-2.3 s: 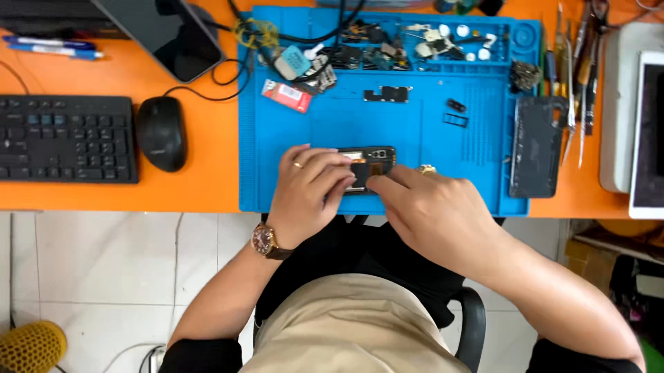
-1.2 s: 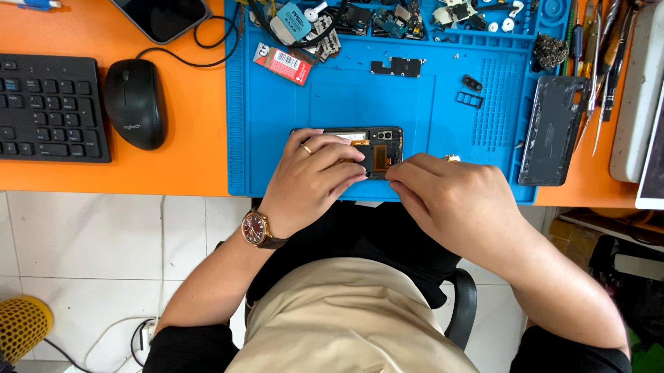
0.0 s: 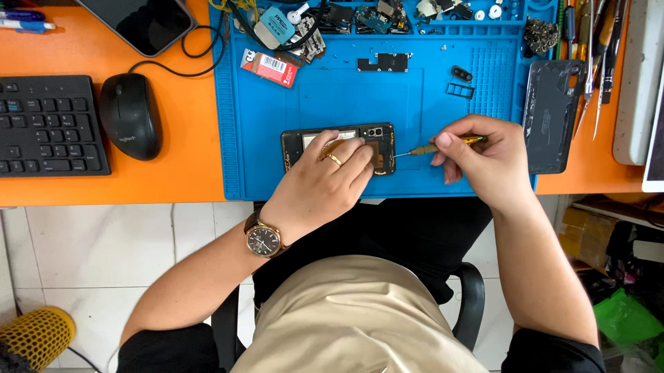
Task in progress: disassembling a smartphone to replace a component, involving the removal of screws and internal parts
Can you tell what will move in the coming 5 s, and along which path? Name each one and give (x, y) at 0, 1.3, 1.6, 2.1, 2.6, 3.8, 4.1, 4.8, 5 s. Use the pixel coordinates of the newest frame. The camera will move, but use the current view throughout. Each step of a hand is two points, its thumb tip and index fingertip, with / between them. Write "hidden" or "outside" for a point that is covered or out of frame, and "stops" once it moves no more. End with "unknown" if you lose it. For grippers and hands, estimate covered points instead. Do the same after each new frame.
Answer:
yellow precision screwdriver: (444, 145) (459, 146) (459, 148) (459, 149) (441, 169) (419, 175) (413, 176) (441, 164) (436, 169)
left hand: (368, 165)/(366, 162) (364, 167)/(372, 160) (356, 144)/(351, 142) (314, 82)/(315, 79) (327, 127)/(322, 125) (368, 183)/(368, 175) (389, 179)/(381, 166) (409, 173)/(409, 141) (406, 176)/(414, 143)
right hand: (437, 134)/(435, 142) (462, 133)/(455, 138) (463, 135)/(456, 139) (462, 138)/(455, 141) (427, 170)/(428, 169) (422, 184)/(394, 167) (417, 184)/(412, 179) (435, 166)/(438, 161) (434, 169)/(436, 171)

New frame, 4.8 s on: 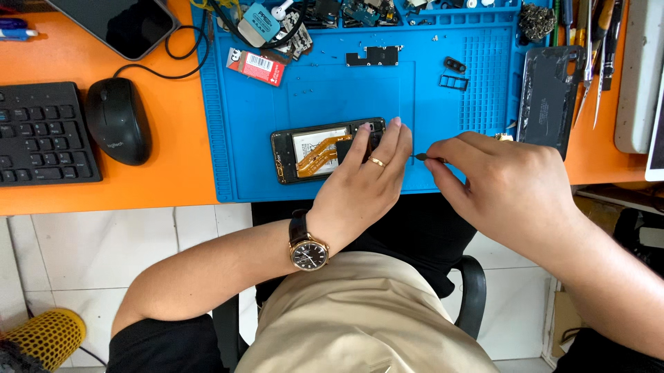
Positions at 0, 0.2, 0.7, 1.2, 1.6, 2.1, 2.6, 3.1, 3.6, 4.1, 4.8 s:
yellow precision screwdriver: (436, 159) (431, 164) (427, 164) (424, 164) (422, 166) (415, 159) (410, 158) (405, 156) (399, 154) (415, 123) (392, 121)
left hand: (405, 168)/(404, 135) (402, 172)/(409, 137) (390, 165)/(381, 173) (389, 163)/(384, 165) (382, 159)/(386, 162) (306, 88)/(305, 97) (299, 82)/(300, 88) (321, 106)/(310, 100) (375, 157)/(367, 134) (320, 91)/(302, 93) (311, 105)/(310, 91)
right hand: (430, 161)/(433, 155) (430, 164)/(432, 165) (423, 164)/(429, 163) (421, 164)/(428, 163) (420, 169)/(430, 169) (410, 160)/(412, 156) (393, 163)/(441, 186) (415, 168)/(390, 153) (403, 160)/(402, 156) (412, 124)/(410, 121) (404, 117)/(411, 121)

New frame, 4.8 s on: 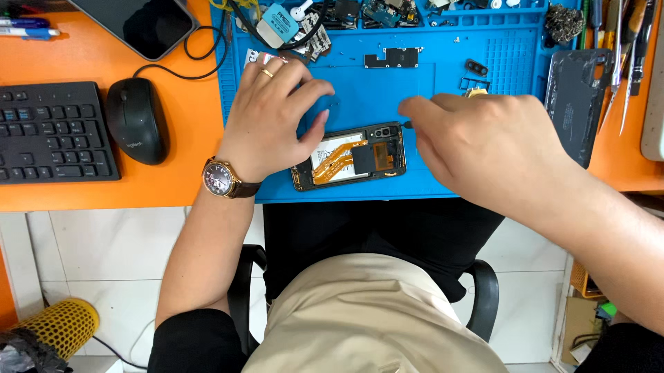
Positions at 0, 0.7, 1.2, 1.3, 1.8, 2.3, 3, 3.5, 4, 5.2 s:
opened black smartphone: (348, 156) (348, 156) (348, 156) (348, 154) (342, 139) (338, 161) (350, 157) stops
yellow precision screwdriver: (411, 124) (425, 123) (469, 126) (473, 126) (489, 126) (462, 130) (424, 150) hidden hidden (444, 164)
left hand: (327, 107)/(326, 93) (356, 102)/(344, 106) (343, 152)/(325, 112) (344, 178)/(327, 126) (321, 138)/(314, 139) (351, 195)/(359, 163) (350, 211)/(378, 182) (374, 184)/(375, 160) (386, 177)/(388, 160) (391, 135)/(388, 143)
right hand: (423, 121)/(430, 125) (422, 123)/(420, 119) (462, 131)/(464, 124) (467, 131)/(471, 121) (486, 132)/(488, 123) (455, 137)/(458, 125) (418, 150)/(425, 148) (408, 152)/(416, 152) (428, 151)/(379, 131) (437, 161)/(435, 162)

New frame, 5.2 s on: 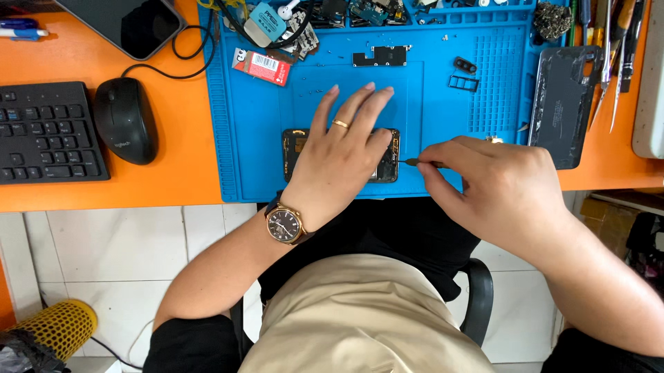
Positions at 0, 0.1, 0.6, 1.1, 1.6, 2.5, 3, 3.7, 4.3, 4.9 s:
yellow precision screwdriver: (434, 163) (439, 165) hidden hidden hidden hidden (424, 166) (413, 166) (404, 165) (420, 164)
left hand: (382, 134)/(379, 142) (396, 137)/(386, 140) (368, 129)/(367, 132) (311, 82)/(312, 94) (322, 157)/(331, 147) (325, 190)/(337, 179) (368, 156)/(359, 153) (314, 93)/(309, 94) (291, 96)/(294, 73) (378, 152)/(376, 158)
right hand: (426, 159)/(425, 160) (431, 161)/(429, 162) (408, 165)/(415, 167) (408, 175)/(393, 177) (404, 173)/(407, 161) (403, 168)/(404, 165) (421, 160)/(426, 164) (417, 170)/(425, 187) (420, 175)/(413, 164) (419, 166)/(422, 165)

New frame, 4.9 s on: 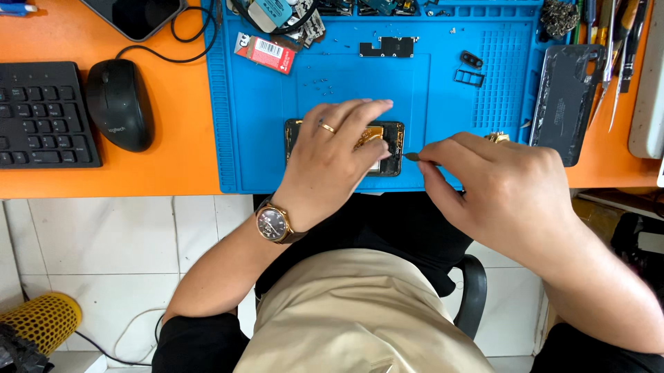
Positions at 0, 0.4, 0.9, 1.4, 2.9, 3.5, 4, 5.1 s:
yellow precision screwdriver: (425, 157) (424, 148) (423, 150) (412, 147) (475, 154) (475, 156) (446, 181) (419, 179)
left hand: (382, 145)/(380, 151) (300, 87)/(283, 93) (300, 69)/(288, 67) (277, 70)/(285, 57) (404, 125)/(401, 125) (393, 132)/(392, 137) (407, 139)/(403, 126) (296, 41)/(299, 37)
right hand: (424, 159)/(427, 158) (423, 146)/(427, 150) (412, 147)/(444, 160) (424, 148)/(429, 152) (472, 155)/(469, 153) (469, 154)/(467, 150) (438, 183)/(432, 182) (430, 190)/(396, 182)

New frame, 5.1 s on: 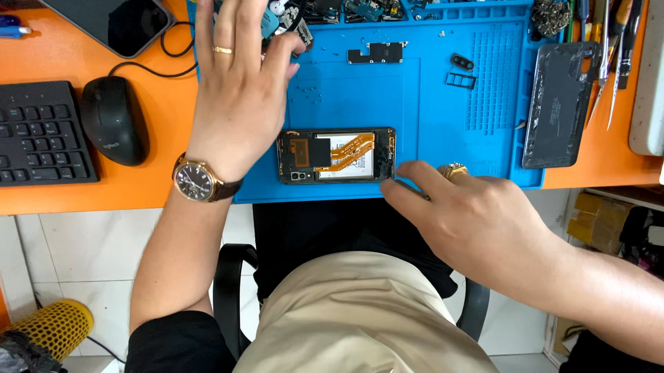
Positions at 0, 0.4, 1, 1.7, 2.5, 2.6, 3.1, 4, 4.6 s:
small red barcode box: (258, 61) (258, 61) (258, 61) (258, 61) (242, 61) (244, 62) (247, 52) (246, 55) (241, 55)
left hand: (289, 49)/(291, 45) (387, 188)/(380, 168) (324, 138)/(307, 144) (295, 76)/(289, 63) (259, 73)/(258, 50) (249, 75)/(241, 46) (247, 59)/(230, 42) (229, 52)/(230, 35) (364, 167)/(362, 163)
right hand: (427, 194)/(393, 186) (421, 190)/(416, 190) (400, 185)/(402, 180) (392, 196)/(373, 177) (391, 183)/(400, 177) (390, 183)/(405, 181) (423, 178)/(413, 207) (394, 181)/(412, 199) (389, 183)/(385, 183)

